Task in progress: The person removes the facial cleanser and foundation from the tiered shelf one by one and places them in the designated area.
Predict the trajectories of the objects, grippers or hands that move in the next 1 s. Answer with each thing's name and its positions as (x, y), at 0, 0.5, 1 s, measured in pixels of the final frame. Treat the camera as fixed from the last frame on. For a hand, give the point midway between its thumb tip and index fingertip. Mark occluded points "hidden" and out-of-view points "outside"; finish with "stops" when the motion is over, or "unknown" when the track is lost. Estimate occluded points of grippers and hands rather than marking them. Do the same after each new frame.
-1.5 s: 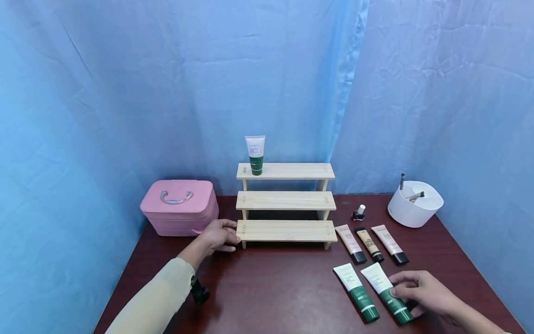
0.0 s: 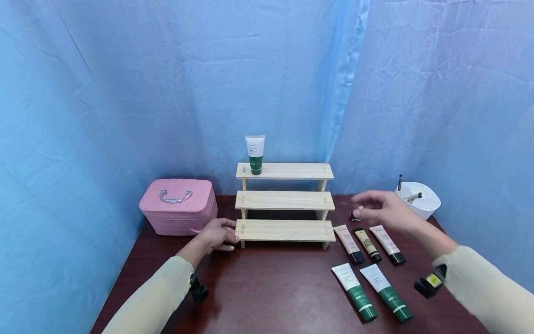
right hand: (355, 207) (302, 167) (273, 156)

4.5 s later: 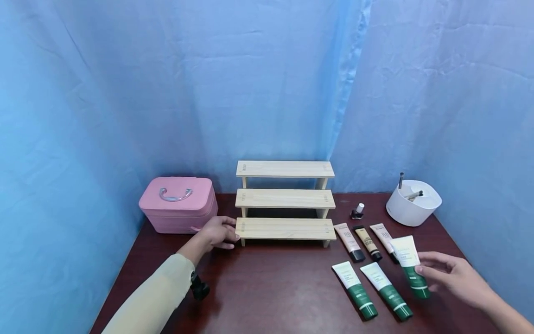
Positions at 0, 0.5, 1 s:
green and white facial cleanser tube: (411, 265) (417, 290) (416, 294)
right hand: (418, 260) (425, 282) (423, 284)

